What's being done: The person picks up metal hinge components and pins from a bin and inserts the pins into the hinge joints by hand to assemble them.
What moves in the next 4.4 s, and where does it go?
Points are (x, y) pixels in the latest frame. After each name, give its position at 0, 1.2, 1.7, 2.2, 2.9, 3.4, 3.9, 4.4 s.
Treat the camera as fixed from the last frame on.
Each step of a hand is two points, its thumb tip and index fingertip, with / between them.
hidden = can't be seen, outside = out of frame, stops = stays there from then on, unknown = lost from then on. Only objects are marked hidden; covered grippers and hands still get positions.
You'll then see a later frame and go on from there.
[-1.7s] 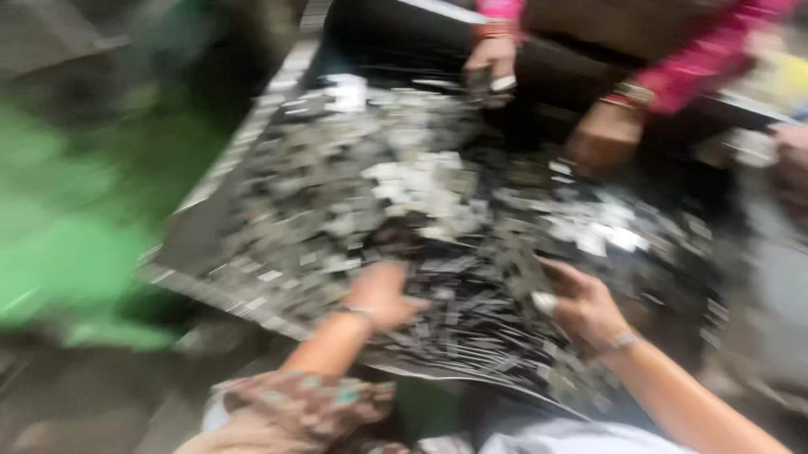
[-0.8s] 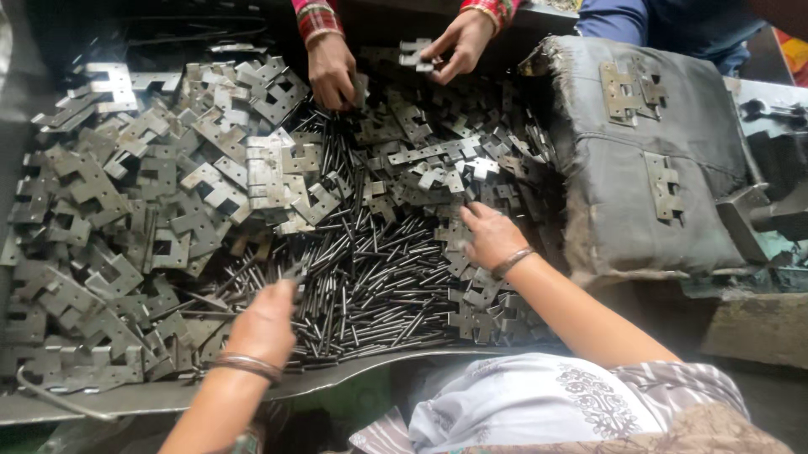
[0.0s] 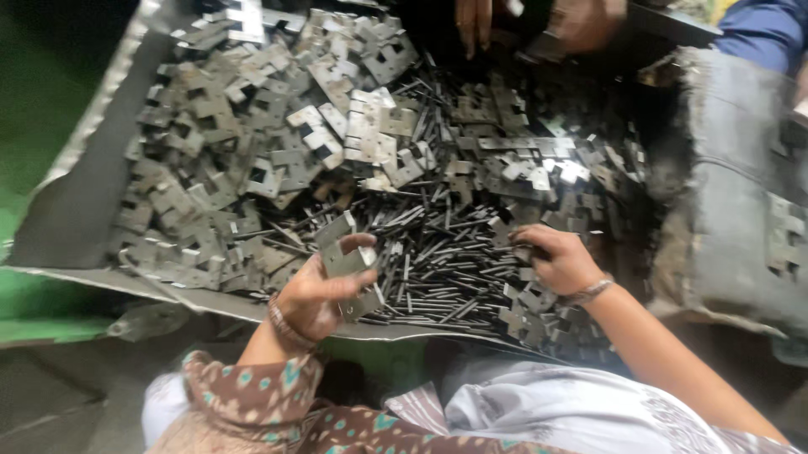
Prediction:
U-shaped metal rod tool: (158, 284) hidden hidden hidden (293, 357) (274, 245) (326, 283) (361, 294)
notched steel hinge leaf: (347, 262) (480, 261) hidden hidden hidden hidden hidden hidden
notched steel hinge leaf: (508, 237) (486, 265) hidden hidden hidden hidden hidden hidden
left hand: (357, 283)/(371, 235) (456, 228)/(478, 225) (165, 288)/(112, 277) (178, 304)/(187, 299) (335, 355)/(321, 332) (88, 335)/(28, 336) (122, 290)/(16, 315) (125, 296)/(30, 316)
right hand: (530, 254)/(517, 240) (499, 284)/(485, 236) unknown

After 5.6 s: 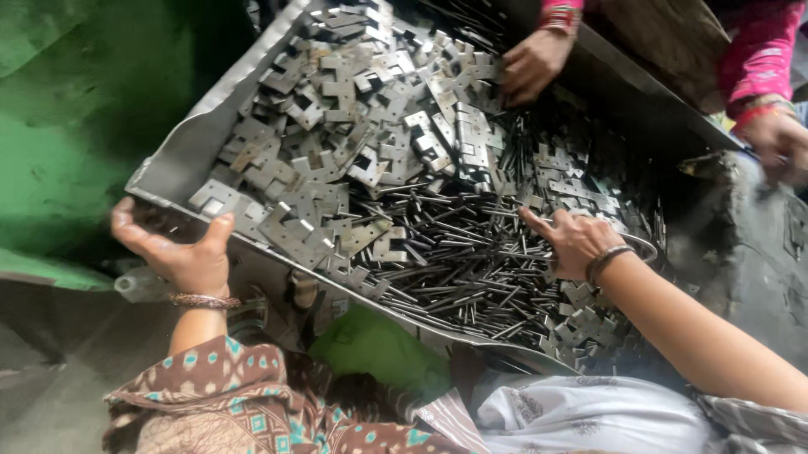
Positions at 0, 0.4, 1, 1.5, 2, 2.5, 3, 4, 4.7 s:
U-shaped metal rod tool: (555, 242) (473, 272) (517, 257) (560, 274) (540, 219) (429, 200) (432, 299) (462, 225) (469, 182)
left hand: (227, 215)/(136, 201) (216, 223)/(133, 210) (230, 216)/(140, 203) (233, 217)/(143, 204) (222, 212)/(143, 204) (226, 215)/(147, 207) (230, 213)/(142, 207) (227, 217)/(146, 214) (230, 215)/(144, 214)
right hand: (552, 270)/(520, 205) (496, 287)/(433, 259) (542, 272)/(484, 245) (596, 307)/(551, 248) (548, 263)/(546, 197) (436, 242)/(430, 181) (490, 332)/(466, 276) (480, 264)/(482, 220) (478, 217)/(488, 166)

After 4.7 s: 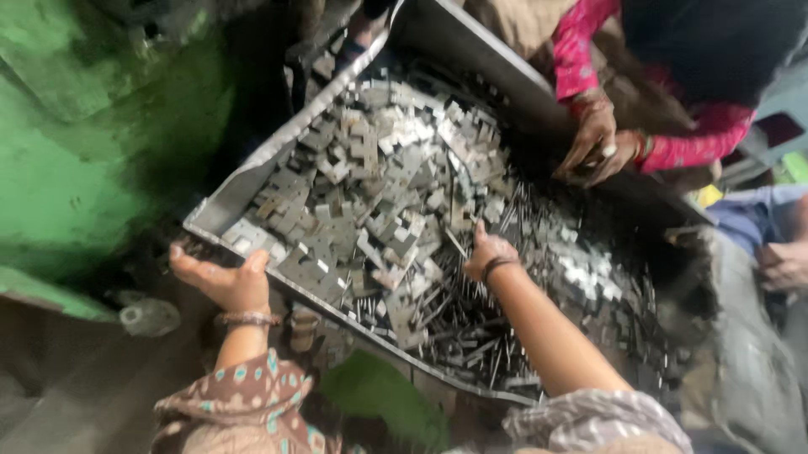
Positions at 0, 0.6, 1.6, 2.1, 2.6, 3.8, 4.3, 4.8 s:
U-shaped metal rod tool: (465, 233) (508, 310) (471, 298) (528, 257) (468, 275) (338, 223) (485, 254) (535, 274)
left hand: (254, 249)/(179, 243) (264, 245)/(181, 235) (247, 248)/(169, 243) (236, 255)/(169, 246) (235, 260)/(166, 254) (249, 252)/(191, 263) (257, 249)/(186, 257) (247, 253)/(182, 257)
right hand: (472, 264)/(481, 220) (534, 331)/(517, 281) (480, 338)/(488, 311) (523, 287)/(545, 260) (480, 314)/(489, 285) (379, 251)/(340, 202) (528, 294)/(509, 228) (569, 314)/(551, 241)

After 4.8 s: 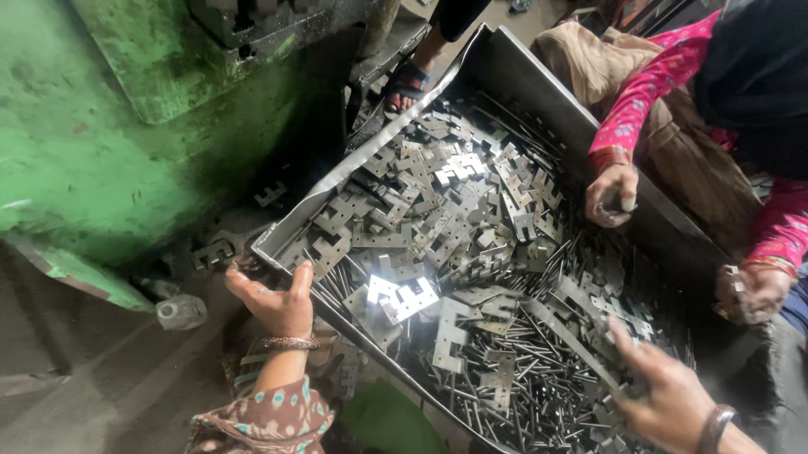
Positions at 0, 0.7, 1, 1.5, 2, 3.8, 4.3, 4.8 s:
U-shaped metal rod tool: (581, 340) (426, 203) (488, 258) (578, 345) (478, 312) (631, 375) (649, 425) (545, 419)
left hand: (303, 264)/(242, 257) (295, 267)/(248, 256) (307, 256)/(249, 245) (299, 253)/(243, 239) (290, 247)/(230, 251) unknown
right hand: (611, 390)/(604, 311) (469, 234)/(445, 186) (520, 301)/(515, 245) (614, 398)/(610, 331) (522, 355)/(507, 279) (607, 386)/(638, 404) (628, 437)/(652, 453) outside

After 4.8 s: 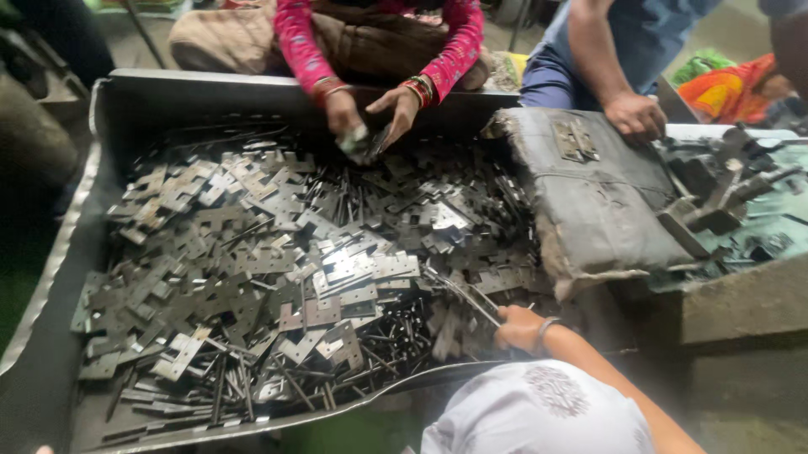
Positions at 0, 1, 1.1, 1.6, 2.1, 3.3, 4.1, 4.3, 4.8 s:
U-shaped metal rod tool: (472, 298) (337, 267) (265, 272) (170, 370) stops
steel hinge: hidden hidden hidden hidden hidden (453, 273) (439, 265) (502, 218) (596, 204)
notched steel hinge leaf: hidden hidden hidden hidden (347, 301) (312, 301) hidden hidden hidden
right hand: (504, 340)/(497, 322) (386, 304)/(362, 243) (341, 306)/(301, 237) (453, 295)/(444, 267) (456, 330)/(415, 312) (470, 295)/(459, 277) (466, 278)/(451, 260) (511, 235)/(506, 212) (528, 250)/(521, 230)

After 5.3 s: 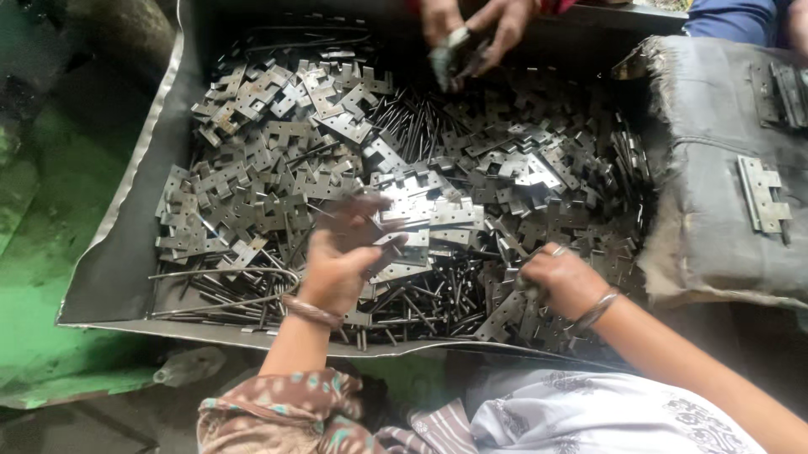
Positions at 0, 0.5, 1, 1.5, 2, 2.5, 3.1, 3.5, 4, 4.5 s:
steel hinge: (508, 246) (528, 243) (480, 266) (540, 227) (751, 208) (776, 197) outside outside hidden hidden
steel hinge: hidden hidden hidden hidden hidden hidden (500, 243) (520, 252) (520, 238) (506, 239)
notched steel hinge leaf: hidden hidden hidden hidden (391, 290) (330, 240) hidden hidden hidden hidden
left hand: (376, 255)/(376, 215) (418, 299)/(423, 291) (450, 241)/(480, 235) (376, 281)/(342, 264) (397, 304)/(390, 285) (334, 255)/(329, 228) (452, 318)/(431, 306) (422, 314)/(420, 302) (433, 303)/(422, 299) (387, 247)/(397, 243)
right hand: (537, 296)/(523, 279) (559, 246)/(557, 242) (512, 271)/(503, 236) (523, 254)/(511, 219) (658, 212)/(665, 169) (707, 203)/(713, 157) (530, 294)/(514, 265) (535, 269)/(533, 250) (545, 246)/(542, 236) (542, 258)/(527, 246)

